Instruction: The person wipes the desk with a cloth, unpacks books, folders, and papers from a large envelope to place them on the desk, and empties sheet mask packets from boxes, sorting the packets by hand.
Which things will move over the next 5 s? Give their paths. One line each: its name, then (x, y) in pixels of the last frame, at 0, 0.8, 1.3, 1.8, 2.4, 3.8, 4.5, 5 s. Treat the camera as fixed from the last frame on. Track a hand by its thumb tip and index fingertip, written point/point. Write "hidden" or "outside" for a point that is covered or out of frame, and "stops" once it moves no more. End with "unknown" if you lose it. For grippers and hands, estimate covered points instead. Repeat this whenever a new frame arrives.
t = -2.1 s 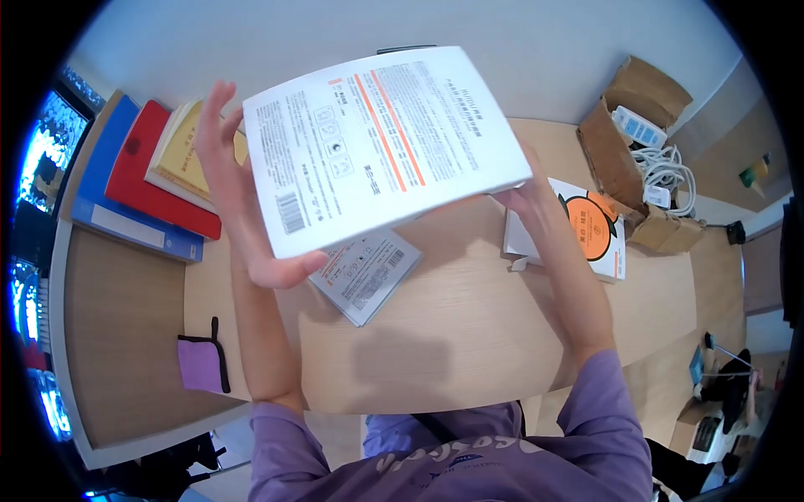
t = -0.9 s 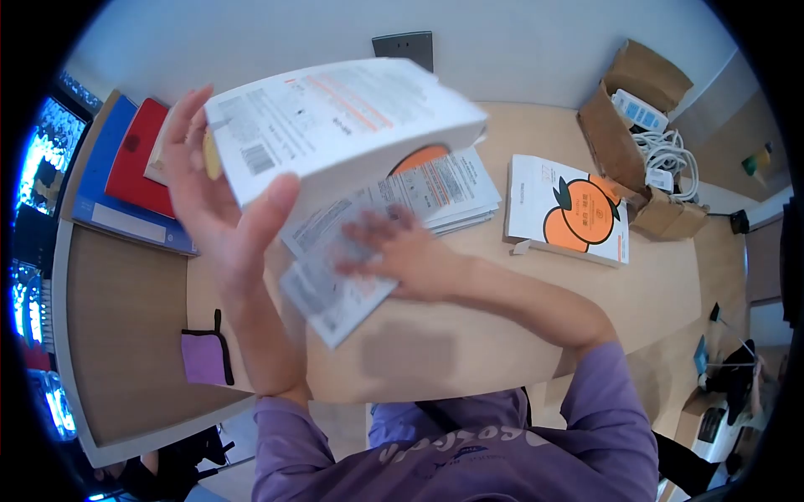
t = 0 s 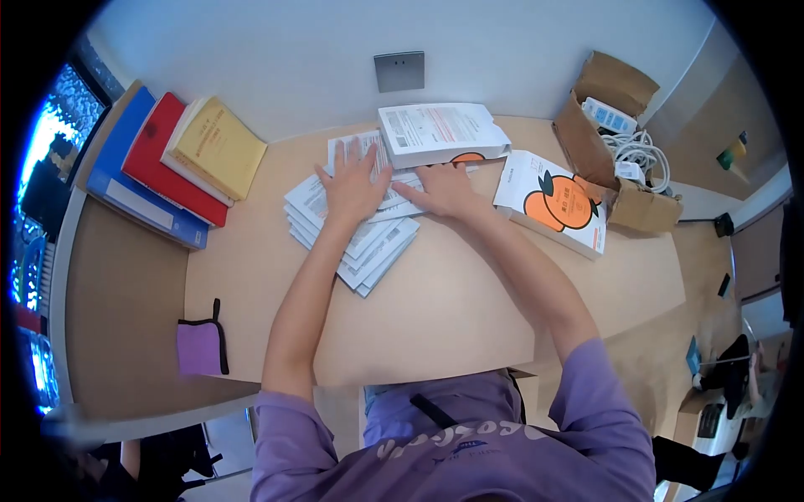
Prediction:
white mask box with orange print: (440, 133) (489, 148) (546, 136) stops
stack of orange-print mask packets: (389, 188) (425, 206) (461, 237) (407, 212) (403, 168) hidden hidden (438, 199)
orange-print mask packet: hidden hidden hidden hidden hidden (346, 213) (359, 260) (359, 260)
left hand: (387, 170)/(368, 144) (382, 301)/(391, 262) (469, 328)/(480, 270) (387, 237)/(366, 177) (366, 172)/(354, 172) (325, 173)/(301, 149) (376, 176)/(376, 151) (301, 136)/(298, 111)
right hand: (396, 192)/(416, 173) (526, 144)/(508, 141) (463, 303)/(454, 231) (432, 235)/(429, 179) (447, 164)/(436, 147) (379, 335)/(346, 298) (394, 314)/(366, 294) (501, 118)/(514, 78)

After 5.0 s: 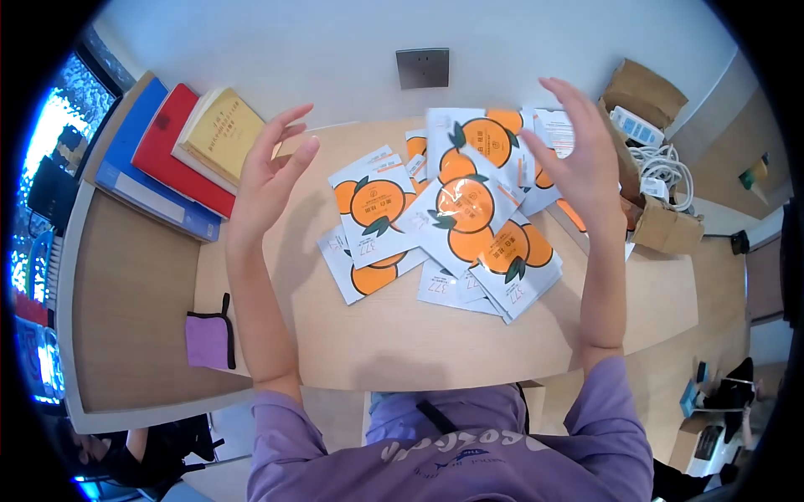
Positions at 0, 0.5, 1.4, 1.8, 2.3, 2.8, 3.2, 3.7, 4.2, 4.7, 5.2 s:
stack of orange-print mask packets: (460, 207) (460, 207) (441, 212) (387, 154) (389, 160) (385, 158) (405, 172) (384, 148) (372, 142) (417, 180) (418, 192)
orange-print mask packet: (477, 142) (477, 142) (477, 142) (476, 149) (474, 160) (384, 155) (403, 175) (383, 147) (370, 140) (419, 181) (423, 195)
orange-print mask packet: (379, 211) (379, 211) (379, 211) (379, 211) (379, 211) (379, 211) (379, 211) (379, 211) (409, 218) (523, 150) (494, 211)
left hand: (315, 138)/(313, 110) (343, 162)/(322, 119) (421, 200)/(413, 182) (341, 157)/(360, 151) (332, 158)/(358, 153) (331, 165)/(356, 154) (344, 158)/(379, 155) (349, 164)/(358, 159) (324, 162)/(339, 153) (368, 168)/(387, 165) (387, 175)/(396, 173)
right hand: (531, 128)/(546, 85) (509, 155)/(518, 117) (446, 177)/(457, 164) (473, 175)/(471, 140) (488, 196)/(477, 178) (506, 154)/(503, 151) (423, 220)/(412, 192) (450, 206)/(451, 182) (442, 245)/(430, 230) (528, 130)/(535, 134) (502, 133)/(483, 141)

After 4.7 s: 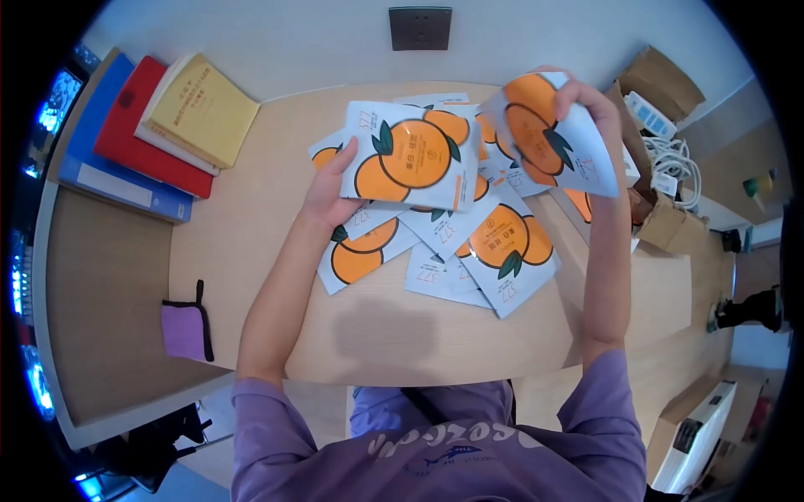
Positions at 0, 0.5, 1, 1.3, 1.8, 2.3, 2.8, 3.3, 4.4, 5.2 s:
stack of orange-print mask packets: (408, 156) (409, 171) (412, 167) (407, 164) (409, 181) (392, 140) (350, 110) (385, 139) (440, 212) (437, 208)
orange-print mask packet: (410, 154) (415, 171) (417, 166) (415, 158) hidden hidden hidden hidden hidden hidden
orange-print mask packet: (546, 134) (496, 195) (473, 238) (461, 229) (426, 187) (392, 134) (344, 105) (382, 139) (444, 213) (444, 209)
orange-print mask packet: (342, 163) (342, 163) (342, 163) (342, 163) (342, 163) (342, 163) (371, 178) (443, 224) (411, 329) (399, 342)
left hand: (351, 138)/(374, 135) (373, 147)/(384, 144) (373, 150)/(384, 146) (376, 151)/(383, 145) (387, 170)/(388, 146) (356, 141)/(365, 134) (308, 135)/(320, 130) (337, 140)/(357, 130) (420, 201)/(417, 180) (407, 176)/(410, 176)
right hand: (547, 108)/(554, 113) (510, 107)/(486, 113) (508, 182)/(516, 169) (489, 162)/(482, 140) (425, 216)/(426, 171) (443, 151)/(427, 114) (399, 230)/(382, 195) (475, 171)/(485, 174) (442, 339)/(436, 284) (419, 338)/(438, 296)

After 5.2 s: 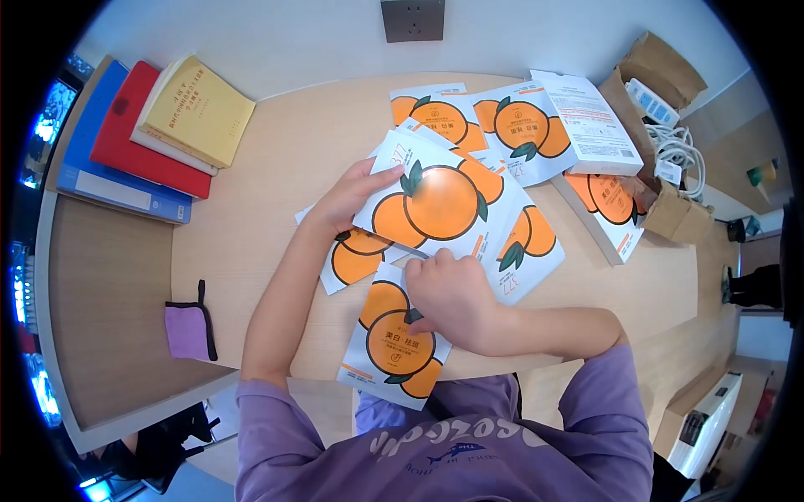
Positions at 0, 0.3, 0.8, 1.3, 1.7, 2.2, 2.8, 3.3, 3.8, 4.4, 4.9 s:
stack of orange-print mask packets: (436, 201) (436, 200) (436, 200) (431, 178) (433, 201) (439, 198) (418, 155) (399, 137) (334, 108) (375, 123) (423, 200)
orange-print mask packet: (440, 201) (440, 200) (440, 200) (438, 179) hidden hidden hidden hidden hidden hidden hidden
orange-print mask packet: (400, 338) (399, 338) (400, 339) (407, 252) (436, 204) (441, 199) (418, 159) (399, 140) (331, 103) (374, 116) hidden
orange-print mask packet: (430, 180) (430, 180) (430, 180) (430, 180) (430, 180) (430, 180) (430, 180) (430, 180) (430, 172) (555, 118) (446, 167)
right hand: (421, 333)/(438, 290) (417, 334)/(432, 285) (415, 326)/(414, 286) (457, 222)/(450, 200) (429, 188)/(411, 171) (444, 155)/(456, 78) (460, 160)/(449, 104) (434, 142)/(448, 110) (465, 171)/(468, 139) (575, 117)/(569, 120) (409, 204)/(408, 153)

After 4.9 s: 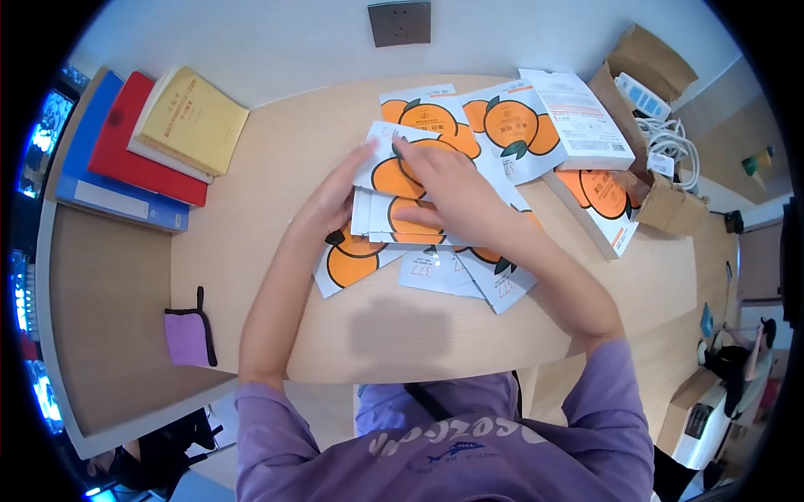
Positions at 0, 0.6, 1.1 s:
stack of orange-print mask packets: (415, 201) (411, 140) (412, 134)
orange-print mask packet: (433, 167) (410, 129) (414, 152)
left hand: (377, 143)/(389, 152) (363, 137)/(368, 135) (391, 176)/(383, 141)
right hand: (401, 205)/(398, 156) (450, 118)/(486, 77) (437, 156)/(455, 113)

